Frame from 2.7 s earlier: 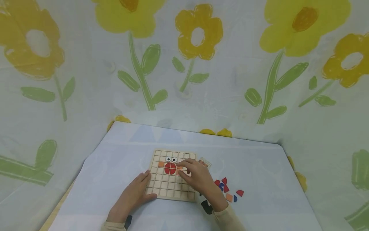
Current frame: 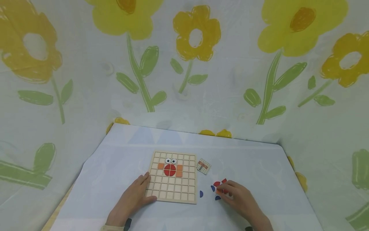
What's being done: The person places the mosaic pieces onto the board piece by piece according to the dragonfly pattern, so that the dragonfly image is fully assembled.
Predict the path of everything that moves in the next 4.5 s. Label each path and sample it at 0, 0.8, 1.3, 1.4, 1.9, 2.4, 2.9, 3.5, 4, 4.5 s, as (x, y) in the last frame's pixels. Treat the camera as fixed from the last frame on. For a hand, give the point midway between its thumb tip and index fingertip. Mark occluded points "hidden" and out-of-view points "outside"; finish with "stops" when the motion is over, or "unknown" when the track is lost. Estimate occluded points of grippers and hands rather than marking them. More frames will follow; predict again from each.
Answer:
orange square tile: (220, 191) (183, 182) (166, 171) (163, 169) (159, 171) stops
right hand: (216, 194) (181, 185) (164, 173) (162, 172) (157, 173) (158, 175) (157, 174) (157, 175) (164, 173) (188, 170)

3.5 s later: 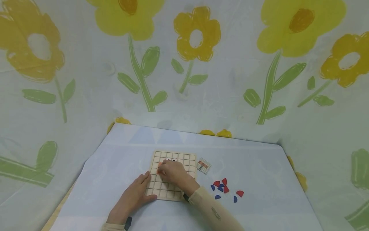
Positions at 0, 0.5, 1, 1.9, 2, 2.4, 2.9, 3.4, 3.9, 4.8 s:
red quarter-circle tile: (224, 181) (224, 181) (224, 181) (224, 181) (224, 181) (226, 179) (224, 176) (224, 176) (223, 176) (195, 167)
right hand: (157, 174) (165, 172) (188, 169) (225, 177) (225, 180) (223, 184) (221, 182) (221, 181) (220, 180) (192, 170)

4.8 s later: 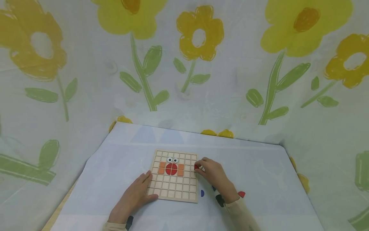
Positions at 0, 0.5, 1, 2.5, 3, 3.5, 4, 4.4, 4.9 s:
red quarter-circle tile: (197, 167) (189, 165) (187, 166) stops
right hand: (194, 170) (185, 169) (184, 169) (189, 167) (210, 170) (224, 190) (227, 192) stops

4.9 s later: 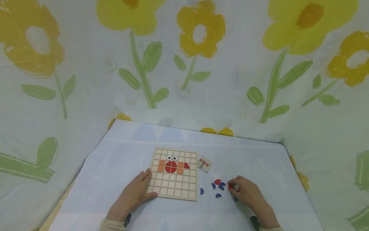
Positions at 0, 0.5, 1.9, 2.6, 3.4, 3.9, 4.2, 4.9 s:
red quarter-circle tile: (230, 187) (229, 181) (190, 168) (186, 170) stops
right hand: (229, 190) (227, 184) (187, 170) (182, 173) (183, 175) (200, 165) (211, 171) (216, 185)

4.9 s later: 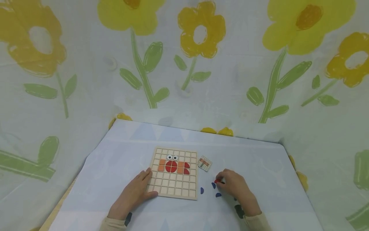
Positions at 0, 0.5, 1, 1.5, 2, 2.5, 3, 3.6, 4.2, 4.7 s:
red quarter-circle tile: (217, 181) (217, 180) (217, 180) (214, 175) (198, 169) (179, 165) (162, 161) (157, 159) stops
right hand: (216, 184) (215, 184) (216, 184) (213, 179) (197, 172) (176, 168) (161, 162) (155, 161) stops

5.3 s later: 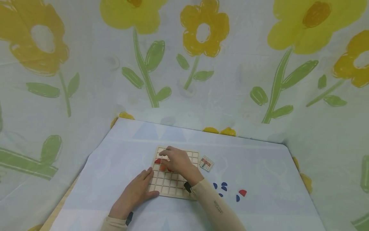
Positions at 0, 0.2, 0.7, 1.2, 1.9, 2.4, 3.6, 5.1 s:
red quarter-circle tile: (243, 192) (243, 192) hidden hidden (243, 192) (243, 191) (195, 177) (157, 165)
right hand: (159, 160) (167, 161) (208, 173) (238, 187) (242, 196) (242, 194) (194, 181) (154, 167)

